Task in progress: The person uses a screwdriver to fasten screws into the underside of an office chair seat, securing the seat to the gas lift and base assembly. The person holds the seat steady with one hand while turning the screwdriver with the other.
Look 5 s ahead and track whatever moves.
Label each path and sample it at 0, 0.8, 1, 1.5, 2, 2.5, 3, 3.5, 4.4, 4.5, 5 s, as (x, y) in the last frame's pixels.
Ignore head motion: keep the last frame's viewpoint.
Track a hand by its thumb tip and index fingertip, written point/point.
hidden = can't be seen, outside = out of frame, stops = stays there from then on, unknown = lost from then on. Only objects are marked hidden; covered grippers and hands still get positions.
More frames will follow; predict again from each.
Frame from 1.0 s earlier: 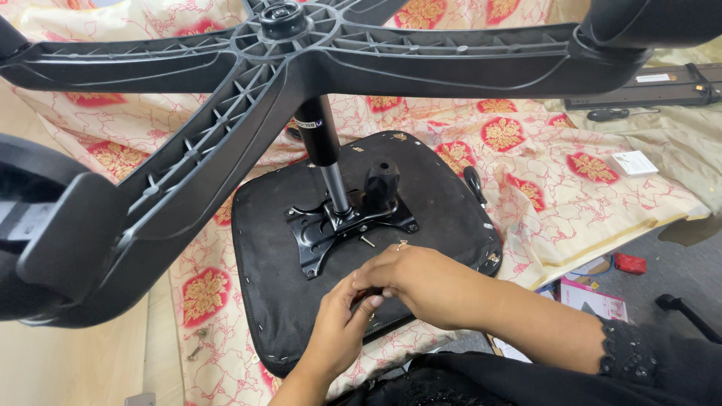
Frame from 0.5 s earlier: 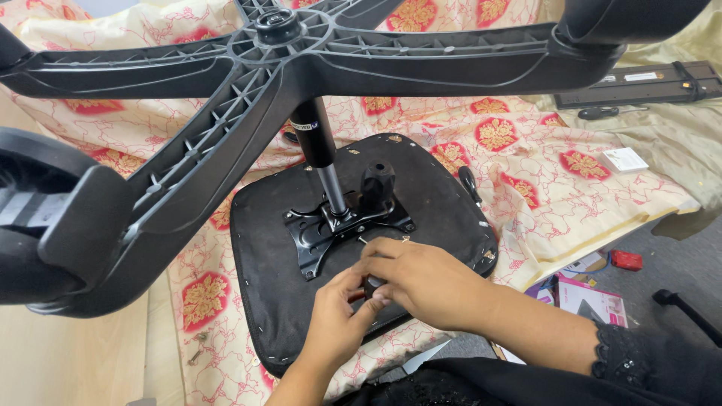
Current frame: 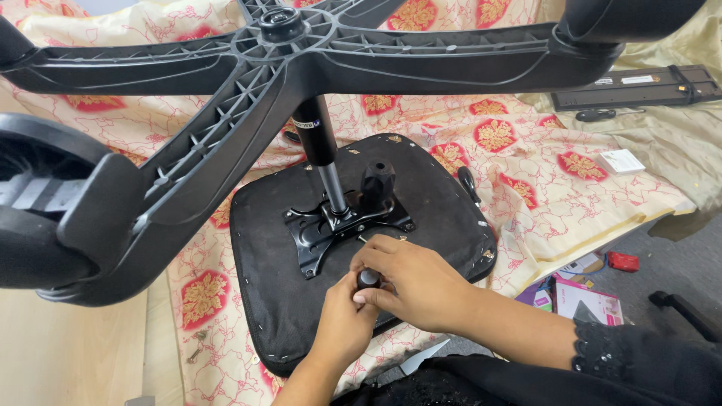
black-handled screwdriver: (368, 281) (369, 285) (373, 274) (368, 278) (374, 298) (376, 289) (372, 279) (367, 290) (364, 286) (365, 283) (368, 293)
left hand: (376, 298)/(379, 278) (388, 289)/(380, 273) (388, 281)/(378, 267) (386, 287)/(378, 264) (391, 299)/(394, 274) (391, 290)/(377, 277) (388, 290)/(379, 269) (385, 291)/(385, 275) (389, 292)/(387, 270) (386, 293)/(387, 273) (390, 291)/(388, 283)
right hand: (362, 301)/(362, 273) (375, 283)/(368, 269) (374, 284)/(380, 264) (376, 286)/(374, 270) (373, 298)/(364, 291) (366, 284)/(373, 275) (368, 292)/(380, 269) (377, 289)/(365, 282) (370, 294)/(366, 279) (364, 295)/(372, 274) (383, 287)/(360, 281)

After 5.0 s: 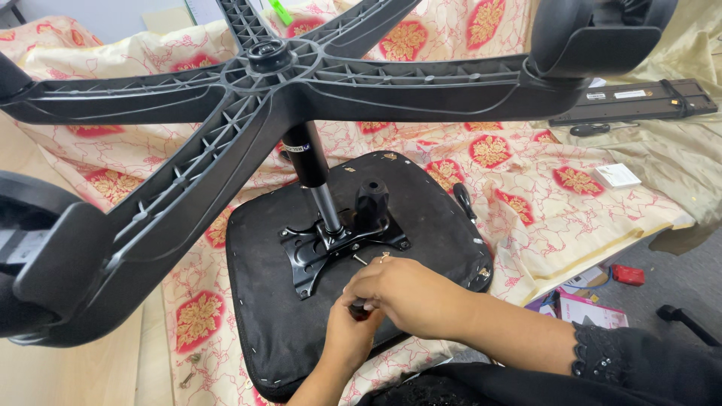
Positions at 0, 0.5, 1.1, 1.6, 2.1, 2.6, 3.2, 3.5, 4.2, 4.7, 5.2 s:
black-handled screwdriver: (359, 309) (356, 304) hidden hidden hidden hidden hidden hidden hidden (421, 267) (434, 246)
left hand: (382, 306)/(381, 298) (378, 318)/(375, 295) (365, 336)/(357, 337) (364, 334)/(361, 331) (364, 334)/(358, 332) (364, 336)/(361, 335) (359, 331)/(358, 321) (359, 335)/(357, 336) (364, 331)/(365, 324) (357, 303)/(361, 291) (365, 274)/(366, 261)
right hand: (371, 304)/(348, 298) (355, 315)/(363, 299) (349, 322)/(354, 305) (348, 308)/(365, 294) (363, 333)/(359, 313) (358, 320)/(373, 308) (350, 360)/(341, 354) (353, 330)/(348, 322) (354, 346)/(347, 324) (415, 269)/(427, 255) (430, 246)/(439, 235)

